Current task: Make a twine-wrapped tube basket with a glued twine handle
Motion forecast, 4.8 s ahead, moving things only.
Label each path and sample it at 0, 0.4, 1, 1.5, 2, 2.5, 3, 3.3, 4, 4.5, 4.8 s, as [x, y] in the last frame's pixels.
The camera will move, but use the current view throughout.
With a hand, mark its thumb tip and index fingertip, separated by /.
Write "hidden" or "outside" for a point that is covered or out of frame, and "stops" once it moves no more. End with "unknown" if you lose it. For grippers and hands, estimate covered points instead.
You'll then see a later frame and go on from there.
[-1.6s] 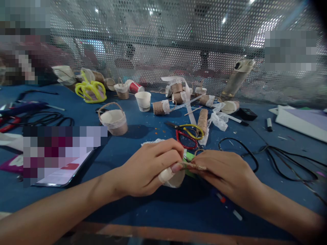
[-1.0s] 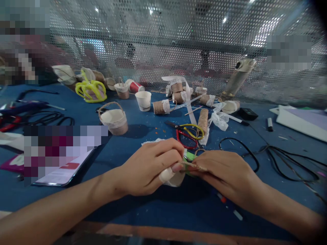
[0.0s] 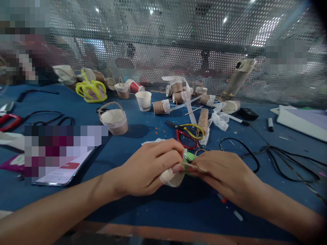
twine-wrapped cup basket with lace trim and twine handle: [173, 174] [173, 173] [174, 171] [174, 176] [182, 203] [183, 202] [190, 173] [192, 167] stops
left hand: [181, 165]/[179, 171] [180, 160]/[180, 170] [180, 156]/[181, 164] [177, 156]/[184, 150] [195, 169]/[198, 161] [199, 166]/[202, 161] [197, 208]/[197, 147] [195, 198]/[198, 148] [191, 182]/[195, 147] [190, 169]/[199, 143] [197, 176]/[203, 150]
right hand: [199, 171]/[193, 175] [197, 170]/[192, 174] [196, 170]/[193, 168] [216, 169]/[206, 169] [191, 183]/[190, 171] [194, 177]/[189, 178] [206, 159]/[205, 160] [210, 155]/[206, 158] [206, 160]/[202, 155] [207, 163]/[201, 158] [205, 167]/[200, 159]

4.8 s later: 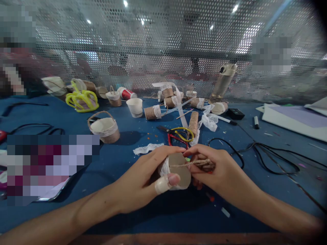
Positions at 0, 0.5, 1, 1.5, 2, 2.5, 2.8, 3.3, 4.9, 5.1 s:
twine-wrapped cup basket with lace trim and twine handle: [174, 170] [174, 176] [172, 173] [167, 169] [165, 173] [168, 178] [168, 181] [164, 178] [162, 183] [161, 184]
dark blue hot glue gun: [204, 190] [204, 190] [204, 190] [204, 190] [204, 190] [204, 190] [204, 190] [204, 190] [229, 145] [243, 141]
left hand: [177, 178]/[184, 152] [172, 169]/[187, 167] [170, 162]/[184, 158] [165, 154]/[179, 153] [164, 155]/[176, 155] [168, 166]/[181, 163] [168, 168]/[179, 169] [163, 160]/[172, 167] [160, 164]/[171, 168] [160, 167]/[170, 169]
right hand: [189, 168]/[184, 162] [187, 171]/[183, 163] [186, 167]/[181, 163] [183, 170]/[183, 163] [211, 182]/[202, 175] [195, 175]/[199, 182] [192, 173]/[198, 182] [220, 181]/[199, 177] [220, 155]/[219, 154] [223, 153]/[226, 155]

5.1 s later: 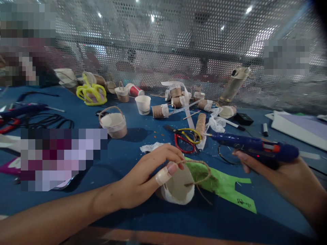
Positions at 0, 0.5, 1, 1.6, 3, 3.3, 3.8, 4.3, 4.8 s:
twine-wrapped cup basket with lace trim and twine handle: [176, 184] [175, 184] [177, 184] [175, 179] [168, 172] [170, 173] [173, 175] stops
dark blue hot glue gun: [258, 148] [262, 153] [246, 161] [248, 163] [239, 178] [236, 181] [236, 187] [237, 187] [239, 191]
left hand: [176, 167]/[185, 171] [174, 167]/[183, 171] [183, 197]/[185, 165] [177, 210]/[182, 160] [162, 199]/[176, 156] [162, 200]/[178, 157] [165, 200]/[179, 158] [163, 204]/[180, 159] [162, 205]/[179, 159]
right hand: [236, 158]/[238, 160] [227, 157]/[233, 158] [206, 172]/[219, 170] [208, 175]/[222, 171] [221, 187]/[233, 178] [217, 187]/[231, 180] [219, 188]/[234, 184] [222, 189]/[233, 184] [224, 196]/[229, 188]

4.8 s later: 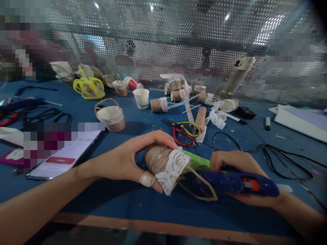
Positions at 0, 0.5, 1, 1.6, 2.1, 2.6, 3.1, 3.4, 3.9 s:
right hand: [220, 188]/[226, 180] [224, 185]/[228, 180] [226, 186]/[232, 179] [222, 185]/[232, 179] [223, 187]/[231, 181] [226, 188]/[228, 181] [228, 189]/[229, 181] [227, 187]/[228, 181] [229, 192]/[226, 183]

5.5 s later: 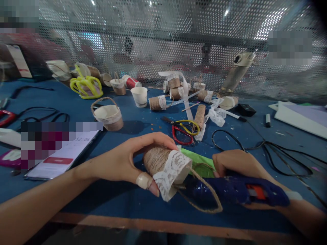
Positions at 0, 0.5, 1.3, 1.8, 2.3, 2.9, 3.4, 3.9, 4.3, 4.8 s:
dark blue hot glue gun: [239, 191] [234, 193] [235, 195] [239, 196] [238, 195] [238, 199] [239, 195] [237, 194] [236, 197] [236, 198]
left hand: [153, 202]/[175, 152] [154, 206]/[177, 153] [153, 210]/[178, 157] [154, 208]/[177, 156] [155, 208]/[177, 156] [154, 210]/[178, 157] [153, 210]/[177, 156] [155, 206]/[177, 156] [154, 212]/[179, 158] [155, 211]/[178, 157]
right hand: [228, 190]/[233, 182] [211, 175]/[224, 179] [207, 174]/[223, 176] [214, 174]/[227, 177] [218, 172]/[229, 177] [215, 177]/[226, 180] [212, 170]/[230, 178] [209, 169]/[228, 178] [202, 172]/[221, 181] [205, 171]/[218, 184]

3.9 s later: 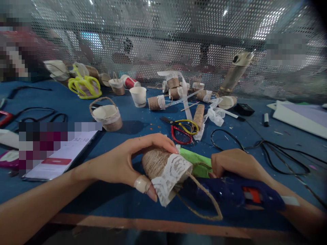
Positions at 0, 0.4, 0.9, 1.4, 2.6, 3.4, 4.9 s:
dark blue hot glue gun: [236, 193] [235, 196] [235, 198] [239, 201] [237, 196] [237, 188] [241, 196]
right hand: [208, 168]/[226, 178] [201, 172]/[220, 180] [204, 170]/[217, 183] [202, 176]/[220, 182] [207, 170]/[223, 180] [223, 184]/[225, 181] [209, 167]/[224, 181]

